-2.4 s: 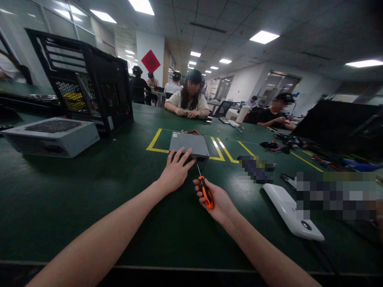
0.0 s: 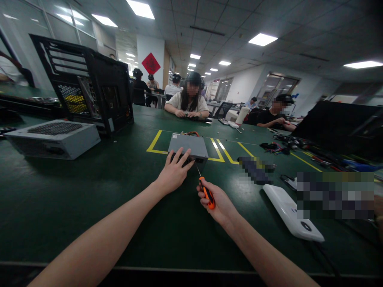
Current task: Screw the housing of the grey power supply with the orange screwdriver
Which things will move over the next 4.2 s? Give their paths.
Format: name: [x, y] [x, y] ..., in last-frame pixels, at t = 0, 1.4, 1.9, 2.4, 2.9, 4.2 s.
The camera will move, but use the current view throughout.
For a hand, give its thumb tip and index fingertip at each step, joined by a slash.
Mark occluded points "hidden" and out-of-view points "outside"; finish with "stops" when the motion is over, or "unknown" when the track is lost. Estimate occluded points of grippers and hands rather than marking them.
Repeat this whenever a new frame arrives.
orange and black screwdriver: [205, 188] [205, 189] [205, 188] [220, 180] [225, 178] [216, 178]
left hand: [186, 171]/[195, 162] [186, 171]/[194, 162] [186, 170]/[194, 162] [162, 147]/[165, 142] [198, 184]/[207, 181] [200, 180]/[202, 181]
right hand: [203, 180]/[199, 183] [204, 180]/[199, 183] [203, 179]/[198, 184] [219, 171]/[215, 174] [223, 168]/[221, 172] [215, 171]/[210, 174]

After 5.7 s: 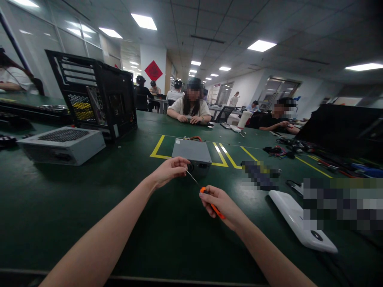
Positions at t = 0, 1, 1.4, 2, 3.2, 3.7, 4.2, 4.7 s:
orange and black screwdriver: [208, 197] [208, 191] [210, 190] [209, 190] [212, 189] [213, 189] [211, 186] [213, 185]
left hand: [187, 170]/[189, 164] [188, 170]/[192, 166] [184, 175]/[187, 175] [181, 205]/[185, 202] [184, 201]/[183, 197] [184, 195]/[181, 191] [183, 188]/[182, 185] [183, 195]/[186, 190]
right hand: [198, 193]/[203, 197] [204, 188]/[201, 188] [205, 188]/[202, 186] [205, 189]/[201, 187] [208, 188]/[204, 186] [209, 187]/[205, 185] [210, 189]/[205, 182] [213, 184]/[214, 182]

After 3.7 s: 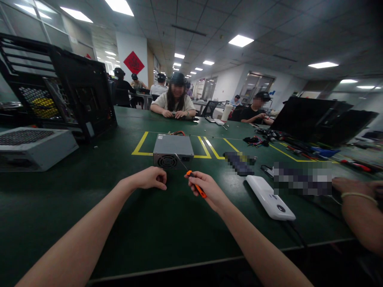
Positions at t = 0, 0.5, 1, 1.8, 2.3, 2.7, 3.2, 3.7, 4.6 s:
orange and black screwdriver: [193, 179] [191, 177] [192, 176] [192, 172] [189, 175] [189, 175] [188, 180] [194, 184] [189, 188]
left hand: [166, 189]/[164, 186] [165, 183]/[165, 180] [165, 189]/[169, 184] [170, 164]/[170, 164] [164, 157]/[164, 150] [166, 159]/[165, 152] [169, 160]/[170, 156] [178, 169]/[180, 168] [176, 167]/[180, 161]
right hand: [188, 179]/[186, 177] [190, 180]/[186, 174] [192, 175]/[194, 173] [194, 173]/[194, 170] [191, 175]/[191, 173] [187, 178]/[191, 172] [186, 179]/[186, 179] [194, 177]/[188, 181] [188, 181]/[183, 182]

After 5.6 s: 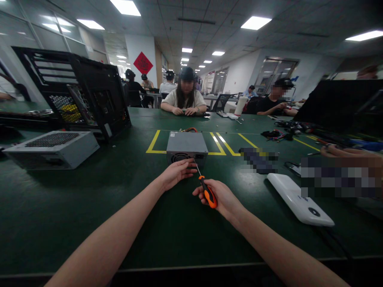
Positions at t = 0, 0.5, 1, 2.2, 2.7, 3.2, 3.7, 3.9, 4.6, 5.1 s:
left hand: [190, 164]/[195, 159] [188, 162]/[192, 158] [184, 158]/[184, 157] [184, 157]/[184, 153] [186, 159]/[188, 155] [191, 161]/[194, 160] [191, 163]/[195, 160] [190, 162]/[194, 159] [200, 168]/[202, 167] [201, 170]/[205, 170]

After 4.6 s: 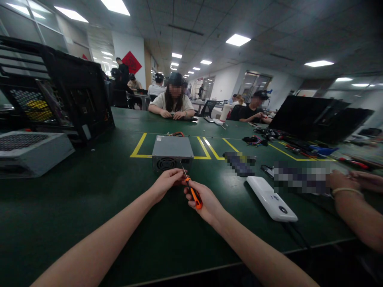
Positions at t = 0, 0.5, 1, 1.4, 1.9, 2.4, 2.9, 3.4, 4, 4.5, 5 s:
left hand: [185, 173]/[188, 172] [186, 176]/[190, 174] [186, 175]/[189, 175] [188, 174]/[188, 178] [188, 172]/[185, 179] [187, 170]/[187, 176] [181, 169]/[181, 171] [173, 167]/[178, 155] [173, 165]/[177, 155] [172, 166]/[174, 158] [174, 165]/[173, 157]
right hand: [187, 182]/[187, 184] [186, 182]/[186, 183] [186, 181]/[186, 184] [185, 183]/[185, 185] [185, 182]/[183, 185] [186, 180]/[179, 186] [185, 181]/[183, 184] [186, 179]/[186, 182] [186, 182]/[182, 185] [187, 183]/[180, 187] [184, 183]/[182, 186]

